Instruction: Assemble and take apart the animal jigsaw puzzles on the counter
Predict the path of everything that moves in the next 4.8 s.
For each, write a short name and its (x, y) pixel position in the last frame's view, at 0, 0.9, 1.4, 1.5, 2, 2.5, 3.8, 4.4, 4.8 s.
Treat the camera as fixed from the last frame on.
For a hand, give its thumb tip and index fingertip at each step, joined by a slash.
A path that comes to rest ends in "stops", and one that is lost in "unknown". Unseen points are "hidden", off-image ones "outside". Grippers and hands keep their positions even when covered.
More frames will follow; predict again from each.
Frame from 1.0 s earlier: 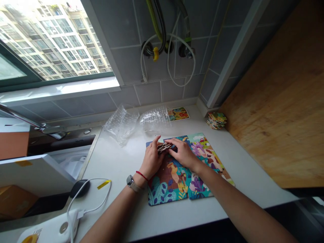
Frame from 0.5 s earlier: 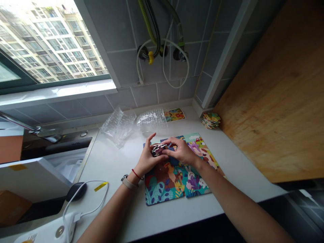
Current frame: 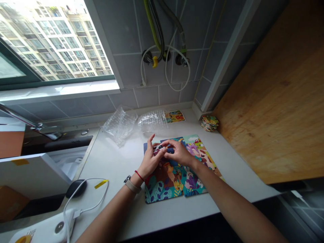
stack of jigsaw pieces: (160, 148) (162, 150) (163, 150) (163, 150) (162, 154) (160, 149) (153, 148) stops
left hand: (165, 147)/(154, 134) (163, 146)/(159, 137) (159, 144)/(159, 137) (164, 149)/(161, 137) (167, 153)/(163, 137) (164, 158)/(163, 136) (159, 149)/(158, 141) stops
right hand: (161, 154)/(160, 146) (161, 155)/(157, 149) (162, 155)/(158, 148) (162, 155)/(158, 147) (163, 157)/(158, 153) (161, 156)/(159, 148) (199, 207)/(187, 168) (200, 197)/(191, 174) (200, 197)/(189, 172)

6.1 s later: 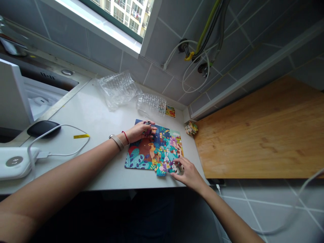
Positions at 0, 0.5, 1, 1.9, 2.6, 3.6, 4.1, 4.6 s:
teal and purple jigsaw pieces: (168, 168) (162, 168) (160, 169) hidden hidden hidden hidden hidden
right hand: (172, 172)/(172, 163) (162, 176)/(159, 163) (159, 176)/(155, 163) (163, 138)/(163, 131) (181, 168)/(178, 158) (186, 162)/(181, 154) (187, 164)/(181, 155) (179, 161)/(177, 154)

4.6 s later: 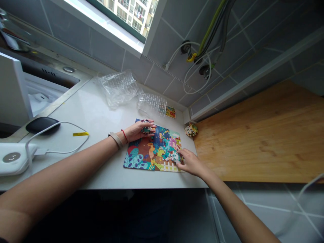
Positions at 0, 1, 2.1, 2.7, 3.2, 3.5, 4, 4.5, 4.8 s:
teal rabbit jigsaw pieces: (173, 156) (166, 154) hidden hidden hidden hidden hidden hidden hidden
pink and blue jigsaw pieces: (173, 142) (173, 142) (173, 142) (173, 144) (174, 144) (176, 142) (178, 141) (180, 140) (178, 146)
right hand: (179, 163)/(177, 156) (166, 159)/(166, 153) (164, 130)/(162, 118) (174, 152)/(169, 138) (176, 151)/(170, 137) (177, 146)/(172, 137) (180, 141)/(177, 138) (181, 140)/(181, 140) (179, 146)/(179, 147)

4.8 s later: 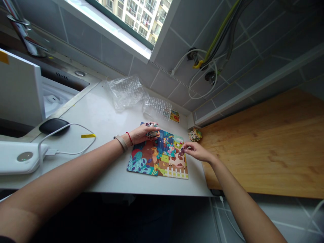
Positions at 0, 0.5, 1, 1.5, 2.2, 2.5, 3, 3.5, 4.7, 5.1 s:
pink and blue jigsaw pieces: (182, 151) (174, 151) (175, 152) (173, 153) (174, 151) (173, 151) (173, 149) (171, 151) (172, 152) (173, 155)
right hand: (182, 151)/(182, 151) (177, 153)/(168, 148) (177, 156)/(174, 151) (172, 158)/(171, 150) (170, 157)/(171, 148) (169, 157)/(168, 147) (169, 154)/(171, 145) (168, 156)/(170, 146) (168, 151)/(171, 145) (171, 157)/(169, 149)

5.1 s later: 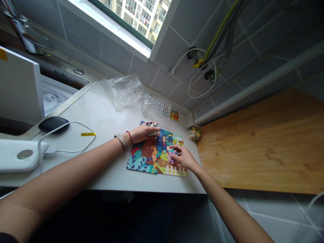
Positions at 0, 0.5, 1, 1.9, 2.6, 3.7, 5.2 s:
blue jungle animal puzzle: (147, 151) (147, 151) (147, 151) (144, 152) (140, 154) stops
pink and blue jigsaw pieces: (173, 154) (173, 143) (171, 140) (173, 142) (166, 137) (166, 143) (165, 150)
right hand: (170, 156)/(169, 148) (170, 144)/(169, 138) (170, 148)/(169, 133) (169, 150)/(172, 143) (161, 145)/(166, 136) (161, 150)/(164, 145) (158, 158)/(162, 151)

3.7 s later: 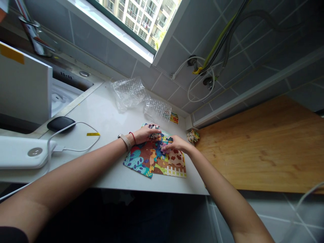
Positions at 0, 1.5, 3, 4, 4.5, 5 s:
pink and blue jigsaw pieces: (167, 144) (165, 151) (161, 138) (159, 148) stops
right hand: (161, 150)/(164, 146) (159, 159)/(162, 152) (157, 144)/(161, 138) (153, 155)/(153, 143) (152, 158)/(151, 145) (153, 157)/(156, 143)

